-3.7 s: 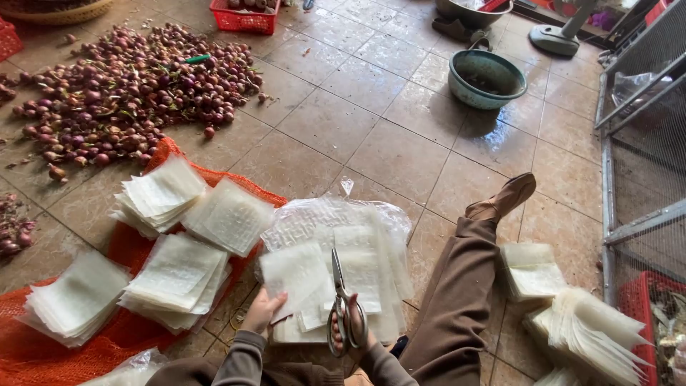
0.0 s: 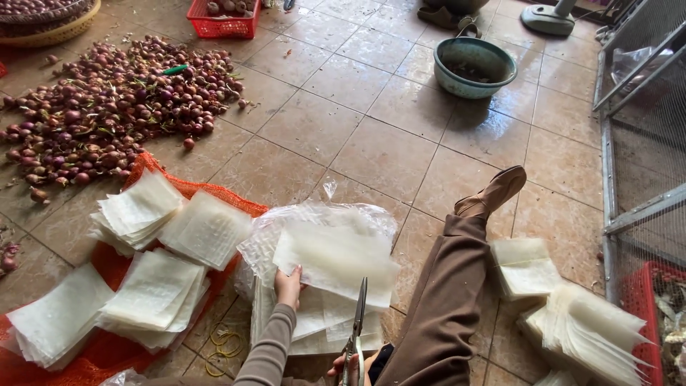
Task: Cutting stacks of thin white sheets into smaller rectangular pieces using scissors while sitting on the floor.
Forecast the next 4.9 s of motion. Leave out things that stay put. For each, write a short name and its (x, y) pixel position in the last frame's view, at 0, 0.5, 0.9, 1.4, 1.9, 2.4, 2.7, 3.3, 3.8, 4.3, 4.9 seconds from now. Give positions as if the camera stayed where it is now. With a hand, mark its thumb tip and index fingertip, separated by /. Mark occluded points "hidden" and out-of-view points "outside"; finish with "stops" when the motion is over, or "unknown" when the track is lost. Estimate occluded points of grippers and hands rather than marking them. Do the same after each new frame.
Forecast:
metal scissors: hidden hidden hidden (393, 342) (399, 324) (418, 332) (403, 328) (393, 323) (388, 329) (324, 321) (324, 321)
bunch of long white half-sheets: (336, 261) (357, 287) (367, 284) (318, 249) (290, 239) (290, 239) (295, 235) (302, 239) (313, 243) (303, 240) (315, 231)
left hand: (299, 264)/(289, 262) (330, 256)/(330, 252) (353, 261)/(344, 250) (276, 249)/(261, 248) (304, 275)/(302, 277) (326, 262)/(323, 259) (270, 279)/(262, 284) (262, 257)/(254, 252) (271, 253)/(262, 256) (259, 253)/(260, 254) (283, 263)/(275, 248)

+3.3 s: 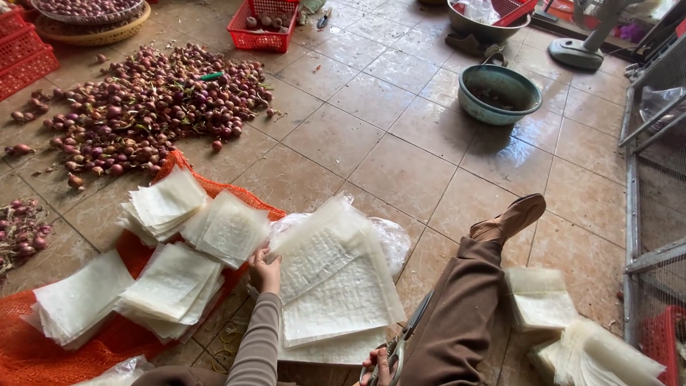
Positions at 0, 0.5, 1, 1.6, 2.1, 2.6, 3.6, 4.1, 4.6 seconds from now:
metal scissors: (400, 341) (395, 346) (333, 328) (333, 328) (375, 347) (388, 342) (343, 346) (344, 337) (333, 336)
bunch of long white half-sheets: (318, 247) (329, 252) (320, 248) (333, 240) (326, 295) (324, 298) (328, 276) (336, 292) (329, 308)
left hand: (279, 258)/(272, 253) (288, 256)/(279, 257) (278, 254)/(278, 255) (299, 267)/(294, 251) (272, 301)/(274, 283) (271, 302)/(273, 286) (286, 300)/(286, 295) (292, 306)/(292, 294) (291, 315)/(291, 312)
right hand: (386, 350)/(373, 353) (375, 347)/(367, 353) (340, 323)/(323, 348) (341, 327)/(325, 350) (383, 340)/(361, 349) (397, 339)/(382, 334) (349, 362)/(340, 373) (341, 351)/(338, 361) (336, 330)/(328, 358)

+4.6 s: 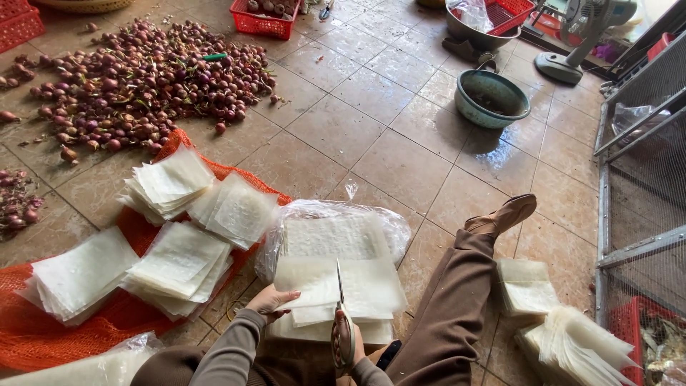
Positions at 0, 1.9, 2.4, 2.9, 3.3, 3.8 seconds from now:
metal scissors: (341, 313) hidden hidden (371, 329) (360, 332) (359, 340)
bunch of long white half-sheets: (334, 287) (211, 210) (84, 270) stops
thin bunch of large white sheets: (334, 237) (334, 237) (334, 237) (334, 237) (342, 263) (349, 260)
left hand: (299, 293)/(298, 291) (204, 227)/(190, 229) (86, 285)/(45, 301) (83, 254)/(28, 252) (307, 301)/(287, 278) (303, 294)/(291, 278)

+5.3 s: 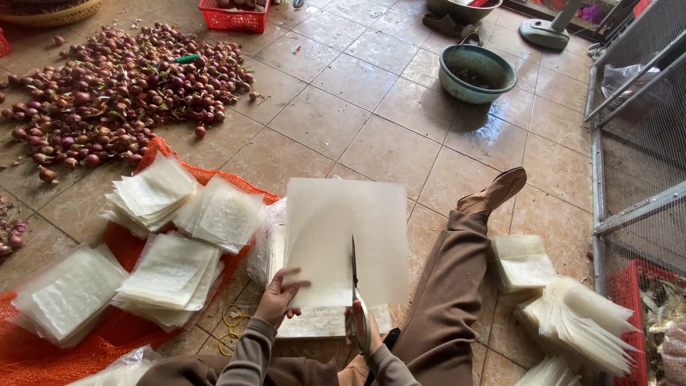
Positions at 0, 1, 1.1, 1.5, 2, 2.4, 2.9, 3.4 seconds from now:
metal scissors: (356, 295) (354, 284) (355, 272) (353, 251) (361, 241) (398, 263) (377, 295) (358, 324)
thin bunch of large white sheets: (346, 242) (343, 256) (344, 259) (317, 253) (320, 264) (338, 257) (313, 253) (321, 254)
left hand: (296, 285)/(298, 270) (296, 296)/(290, 279) (296, 297)/(293, 280) (294, 295)/(295, 280) (292, 300)/(295, 283) (302, 289)/(301, 275) (277, 280)/(268, 260) (281, 285)/(278, 261)
right hand: (363, 303)/(348, 320) (365, 280)/(348, 306) (367, 273)/(345, 277) (356, 243)/(342, 247) (351, 251)/(344, 240) (361, 267)/(362, 258) unknown

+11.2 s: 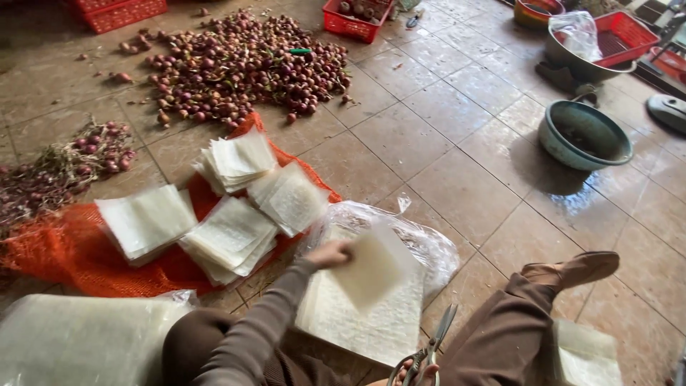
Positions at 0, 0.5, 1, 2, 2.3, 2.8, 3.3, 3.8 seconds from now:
metal scissors: hidden hidden (394, 356) (450, 300) (450, 300) hidden hidden hidden
thin bunch of large white sheets: (370, 268) (148, 218) (154, 215) stops
thick bunch of large white sheets: (359, 306) (359, 306) (359, 306) (383, 291) (371, 300) (389, 275) (402, 283) (438, 309)
left hand: (347, 263)/(353, 253) (125, 222)/(106, 224) (188, 200)/(175, 183) (390, 270)/(395, 277) (367, 266)/(372, 269) (359, 212)/(359, 211) (313, 212)/(317, 216) (334, 231)/(335, 224)

